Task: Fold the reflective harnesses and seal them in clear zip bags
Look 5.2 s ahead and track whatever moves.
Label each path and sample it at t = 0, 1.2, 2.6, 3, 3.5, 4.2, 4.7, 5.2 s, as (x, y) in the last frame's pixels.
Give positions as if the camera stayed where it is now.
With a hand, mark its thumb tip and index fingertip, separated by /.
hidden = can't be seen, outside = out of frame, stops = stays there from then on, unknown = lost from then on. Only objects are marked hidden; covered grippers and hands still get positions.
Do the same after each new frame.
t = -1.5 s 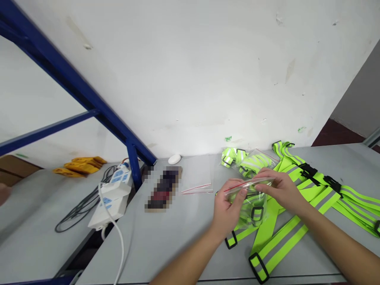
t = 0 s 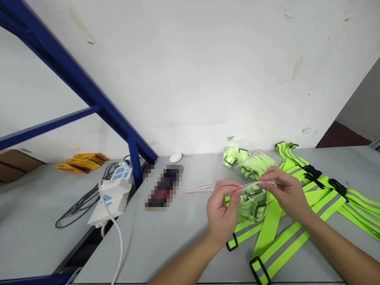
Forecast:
clear zip bag with folded harness: (252, 203) (254, 207) (253, 205) (255, 209) (255, 210) stops
left hand: (239, 191)/(242, 192) (243, 195)/(245, 193) (242, 195)/(243, 193) (246, 199)/(247, 196) (248, 200)/(250, 198) (251, 198)/(254, 200) (247, 196)/(250, 196) (251, 194)/(254, 196)
right hand: (261, 183)/(261, 184) (260, 191)/(261, 184) (265, 185)/(267, 187) (260, 192)/(260, 192) (258, 198)/(257, 193) (257, 198)/(256, 197) (256, 196)/(256, 191) (255, 196)/(255, 195)

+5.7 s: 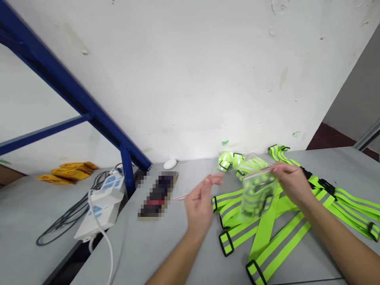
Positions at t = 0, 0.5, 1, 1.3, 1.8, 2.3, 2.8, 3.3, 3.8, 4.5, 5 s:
clear zip bag with folded harness: (258, 194) (263, 164) (254, 165) (253, 163) (249, 157) (249, 154) (267, 144) (244, 145) (240, 155) (240, 152) (240, 152)
clear zip bag with folded harness: (229, 162) (229, 162) (229, 162) (227, 159) (218, 162) (218, 161) (216, 164) (220, 162) (215, 163) (218, 159) (218, 159)
clear zip bag with folded harness: (252, 165) (252, 165) (252, 165) (243, 169) (240, 162) (238, 160) (251, 159) stops
left hand: (209, 180)/(223, 182) (244, 193)/(247, 179) (244, 182)/(241, 162) (236, 174)/(237, 159) (219, 173)/(221, 167) (223, 167)/(220, 159) (249, 168)/(250, 155) (225, 171)/(223, 156) (240, 168)/(226, 155) (273, 218)/(265, 189) (285, 196)/(293, 183)
right hand: (268, 167)/(268, 172) (279, 151)/(276, 153) (251, 185)/(246, 162) (248, 182)/(246, 158) (246, 165)/(254, 149) (242, 156)/(253, 145) (264, 149)/(270, 135) (241, 153)/(241, 137) (254, 165)/(252, 148) (280, 192)/(282, 176) (325, 195)/(331, 193)

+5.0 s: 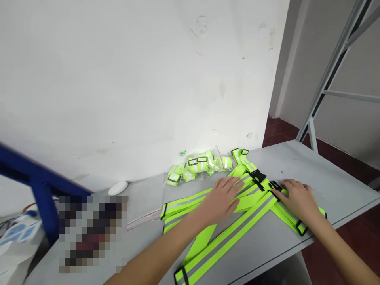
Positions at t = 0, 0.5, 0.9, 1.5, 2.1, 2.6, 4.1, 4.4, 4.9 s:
neon reflective harness with black buckle: (256, 199) (261, 191) (256, 194) (251, 196) (251, 195) (253, 195) (249, 192) (248, 190) (248, 190)
left hand: (238, 199)/(245, 184) (250, 176)/(260, 172) (248, 171)/(255, 174) (248, 169)/(252, 174) (251, 171)/(255, 175) (255, 172)/(260, 170) (269, 207)/(272, 209) (272, 205)/(272, 188) (271, 204)/(270, 185)
right hand: (275, 189)/(281, 185) (276, 180)/(279, 182) (267, 181)/(267, 182) (259, 180)/(261, 184) (258, 177)/(260, 182) (289, 204)/(291, 194) (254, 177)/(258, 170) (251, 166)/(255, 156) (257, 155)/(252, 155)

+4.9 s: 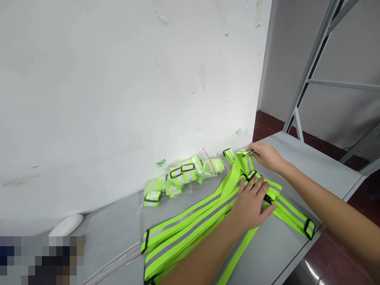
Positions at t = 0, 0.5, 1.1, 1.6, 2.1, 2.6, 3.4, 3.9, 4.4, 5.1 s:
neon reflective harness with black buckle: (246, 192) (251, 195) (254, 196) (254, 197) (253, 194) (254, 192) (256, 194) (255, 194) (261, 194) (260, 197)
left hand: (276, 206)/(270, 184) (269, 197)/(269, 186) (264, 196)/(267, 188) (250, 177)/(250, 175) (250, 176)/(255, 160) (248, 170)/(256, 164) (257, 190)/(254, 185) (261, 186)/(253, 179) (266, 182)/(255, 175) (259, 179)/(243, 176)
right hand: (253, 153)/(247, 153) (290, 195)/(279, 195) (269, 185)/(268, 176) (268, 191)/(265, 180) (268, 185)/(266, 174) (266, 185)/(266, 177) (270, 190)/(269, 177) (264, 190)/(265, 181) (266, 187)/(264, 172) (276, 197)/(272, 182)

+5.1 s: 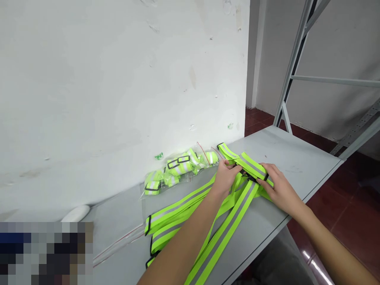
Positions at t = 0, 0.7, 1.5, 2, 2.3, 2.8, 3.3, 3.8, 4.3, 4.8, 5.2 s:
neon reflective harness with black buckle: (245, 180) (242, 175) (234, 173) (228, 169) (227, 168) (227, 172) (196, 197) (179, 201) (162, 199) (164, 194) (162, 179)
left hand: (245, 165)/(231, 164) (237, 165)/(223, 165) (226, 170)/(209, 159) (223, 172)/(206, 164) (225, 171)/(209, 163) (201, 180)/(208, 173) (181, 230)/(179, 161) (146, 180)/(172, 160) (139, 174)/(131, 185) (146, 168)/(161, 174) (158, 187)/(165, 153)
right hand: (259, 178)/(256, 167) (256, 176)/(263, 164) (242, 172)/(257, 156) (238, 171)/(245, 175) (242, 166)/(253, 164) (247, 167)/(243, 164) (217, 182)/(215, 174) (191, 188)/(184, 178) (175, 186)/(166, 183) (171, 181)/(163, 181) (169, 169)/(159, 161)

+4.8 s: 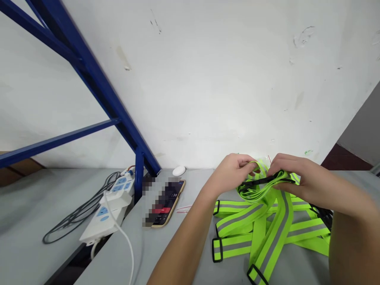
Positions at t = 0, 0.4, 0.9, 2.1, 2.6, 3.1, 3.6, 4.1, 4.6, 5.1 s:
neon reflective harness with black buckle: (265, 192) (267, 178) (269, 187) (261, 180) (267, 175) (266, 178) (267, 168) (263, 169) (254, 164) (249, 172)
left hand: (257, 165)/(262, 173) (265, 184)/(272, 158) (256, 183)/(270, 152) (257, 177)/(262, 173) (265, 168)/(264, 159) (261, 152)/(263, 156) (266, 164)/(263, 148) (256, 149)/(255, 146) (249, 144)/(248, 145) (249, 143)/(249, 149)
right hand: (275, 184)/(269, 181) (273, 173)/(268, 164) (273, 173)/(275, 169) (267, 175)/(259, 168) (270, 159)/(275, 147) (269, 152)/(270, 148) (287, 153)/(290, 149) (292, 180)/(289, 177) (258, 172)/(253, 156) (255, 192)/(250, 202)

